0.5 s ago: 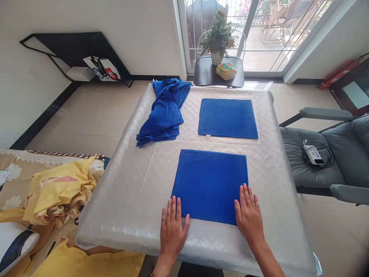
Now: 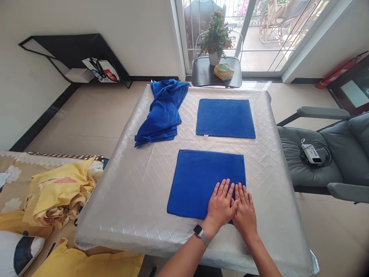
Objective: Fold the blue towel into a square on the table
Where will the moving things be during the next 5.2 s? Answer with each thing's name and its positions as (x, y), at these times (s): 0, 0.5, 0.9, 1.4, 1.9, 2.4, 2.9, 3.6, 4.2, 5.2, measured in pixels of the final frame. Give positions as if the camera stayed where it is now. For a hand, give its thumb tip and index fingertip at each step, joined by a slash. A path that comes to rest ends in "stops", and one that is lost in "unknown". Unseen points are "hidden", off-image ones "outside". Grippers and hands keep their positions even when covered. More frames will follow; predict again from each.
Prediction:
left hand: (237, 201)/(235, 184) (188, 195)/(179, 181) (187, 195)/(176, 181) (236, 186)/(233, 169) (190, 177)/(182, 164) (189, 177)/(181, 164) (227, 177)/(227, 163) (210, 162)/(205, 151) (195, 159)/(189, 148) (235, 167)/(233, 154)
right hand: (233, 200)/(237, 187) (232, 199)/(238, 186) (231, 182)/(238, 169) (232, 182)/(236, 169) (232, 182)/(237, 169) (233, 166)/(237, 156) stops

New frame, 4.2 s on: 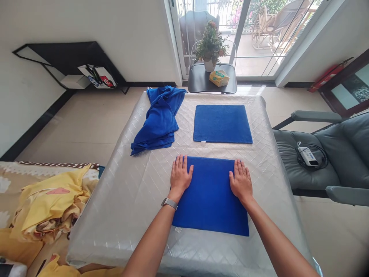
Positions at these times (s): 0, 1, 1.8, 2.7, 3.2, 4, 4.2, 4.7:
left hand: (193, 166)/(187, 155) (234, 174)/(231, 160) (194, 167)/(189, 155) stops

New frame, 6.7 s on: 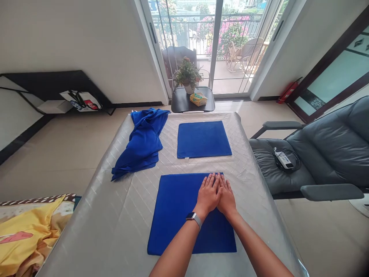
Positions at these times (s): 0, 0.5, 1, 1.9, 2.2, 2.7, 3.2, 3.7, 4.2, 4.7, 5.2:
left hand: (220, 189)/(220, 176) (192, 187)/(189, 174) (168, 188)/(162, 176) (198, 212)/(193, 196) (169, 220)/(161, 205) (207, 246)/(205, 224) (207, 239)/(203, 219) (167, 246)/(158, 228) (211, 237)/(203, 216) (188, 228)/(182, 210) (168, 232)/(161, 216)
right hand: (216, 190)/(215, 176) (214, 187)/(216, 175) (216, 195)/(219, 181) (215, 209)/(218, 194) (215, 210)/(219, 196) (219, 238)/(220, 221) (219, 238)/(221, 220) (217, 239)/(222, 219) (216, 228)/(218, 211) stops

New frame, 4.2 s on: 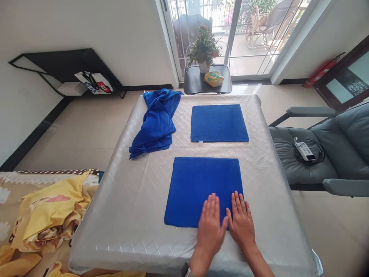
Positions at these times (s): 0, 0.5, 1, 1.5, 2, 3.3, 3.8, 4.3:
left hand: (224, 217)/(218, 197) (201, 206)/(197, 190) (183, 208)/(176, 193) (209, 204)/(206, 188) (202, 200)/(198, 185) (176, 187)/(166, 175) (214, 182)/(211, 167) (188, 179)/(180, 166)
right hand: (229, 209)/(232, 194) (229, 208)/(234, 194) (228, 209)/(233, 194) (229, 201)/(234, 187) (230, 200)/(235, 187) (231, 188)/(236, 174) (230, 179)/(235, 166) (229, 173)/(234, 160)

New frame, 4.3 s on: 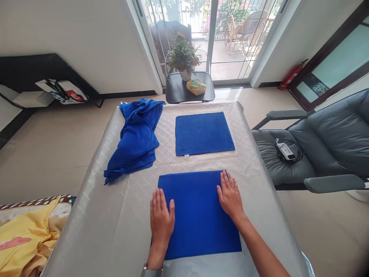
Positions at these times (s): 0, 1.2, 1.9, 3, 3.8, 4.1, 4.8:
left hand: (174, 202)/(164, 189) (215, 186)/(212, 173) (168, 186)/(161, 174) (185, 187)/(179, 174) (172, 189)/(163, 177) (202, 198)/(198, 182) (169, 208)/(158, 196)

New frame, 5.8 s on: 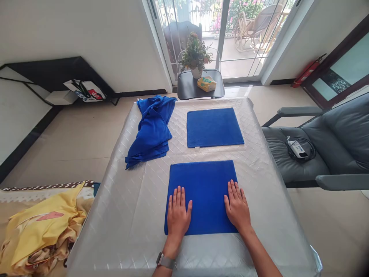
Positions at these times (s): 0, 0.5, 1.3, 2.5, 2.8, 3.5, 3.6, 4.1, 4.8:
left hand: (191, 202)/(184, 188) (211, 216)/(208, 199) (185, 225)/(178, 209) (184, 212)/(175, 198) (184, 212)/(175, 198) (229, 203)/(225, 187) (219, 202)/(215, 186) (179, 213)/(169, 200) (227, 193)/(224, 179)
right hand: (226, 196)/(229, 182) (230, 219)/(234, 204) (230, 220)/(235, 205) unknown

